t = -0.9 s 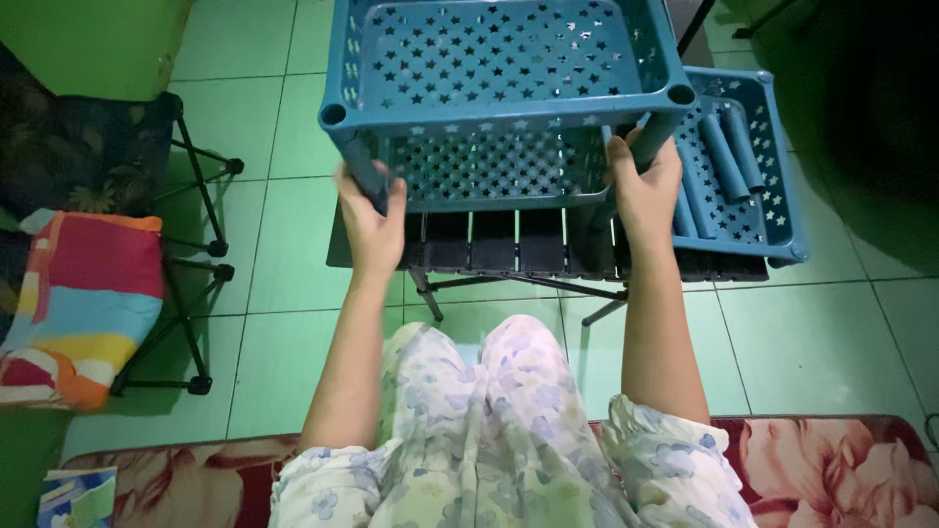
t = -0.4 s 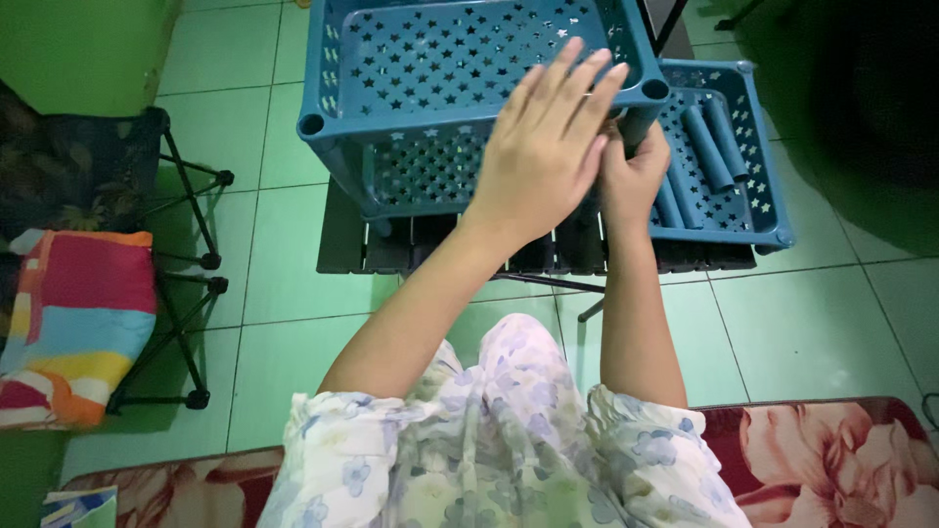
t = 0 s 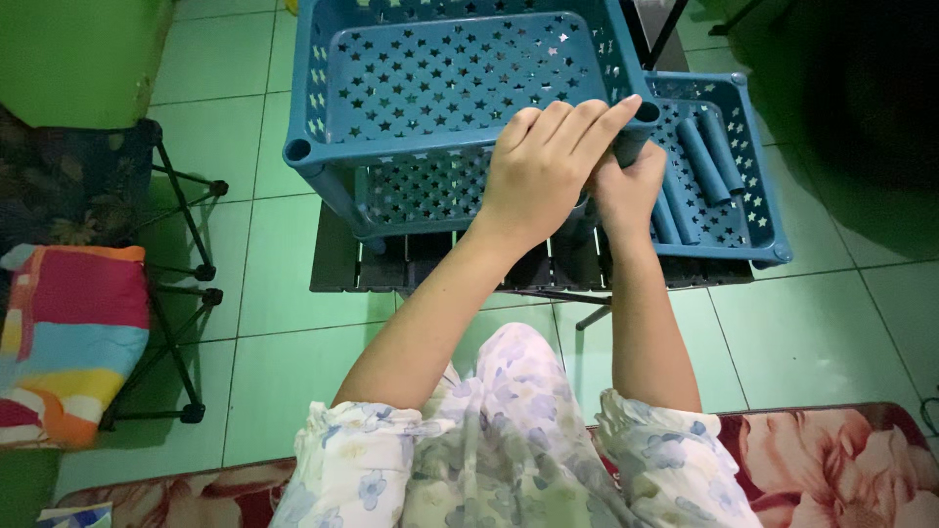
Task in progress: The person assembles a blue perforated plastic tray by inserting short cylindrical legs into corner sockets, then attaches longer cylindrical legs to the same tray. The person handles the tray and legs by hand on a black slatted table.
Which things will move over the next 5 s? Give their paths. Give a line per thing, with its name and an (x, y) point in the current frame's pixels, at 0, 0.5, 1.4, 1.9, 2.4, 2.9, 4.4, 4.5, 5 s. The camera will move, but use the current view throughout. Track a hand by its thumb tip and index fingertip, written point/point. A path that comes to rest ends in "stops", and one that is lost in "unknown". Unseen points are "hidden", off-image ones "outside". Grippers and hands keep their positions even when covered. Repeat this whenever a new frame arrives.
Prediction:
blue perforated plastic tiered rack: (467, 125) (464, 123) (494, 158) (512, 172) (503, 150) (512, 155) (522, 153) (524, 153) (507, 146)
left hand: (589, 144)/(629, 93) (590, 141)/(628, 90) (365, 200)/(275, 177) (391, 199)/(347, 176) (378, 193)/(363, 190) (384, 196)/(377, 184) (417, 259)/(393, 235) (420, 261)/(395, 238) (410, 264)/(381, 228)
right hand: (600, 135)/(596, 158) (594, 138)/(592, 159) (632, 183)/(678, 152) (545, 189)/(562, 165) (266, 176)/(307, 174) (274, 199)/(320, 201) (609, 269)/(654, 237) (612, 262)/(655, 228) (714, 240)/(729, 219)

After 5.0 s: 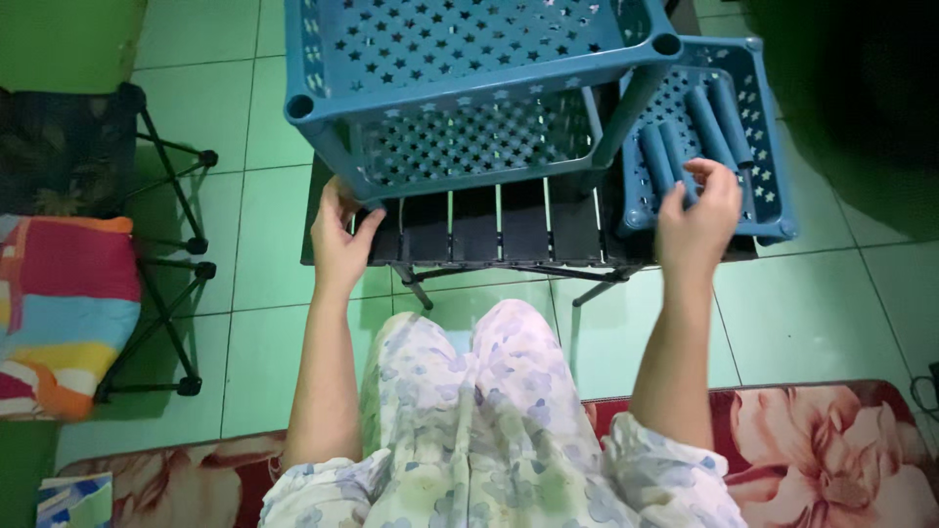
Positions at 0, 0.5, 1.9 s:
blue perforated plastic tiered rack: (477, 88) (487, 91) (466, 63)
long blue cylindrical leg: (679, 161) (690, 173) (759, 152)
left hand: (380, 213)/(350, 174) (384, 214)/(356, 176) (370, 192)/(339, 158)
right hand: (678, 187)/(692, 166) (685, 192)/(709, 170) (726, 132)/(743, 131)

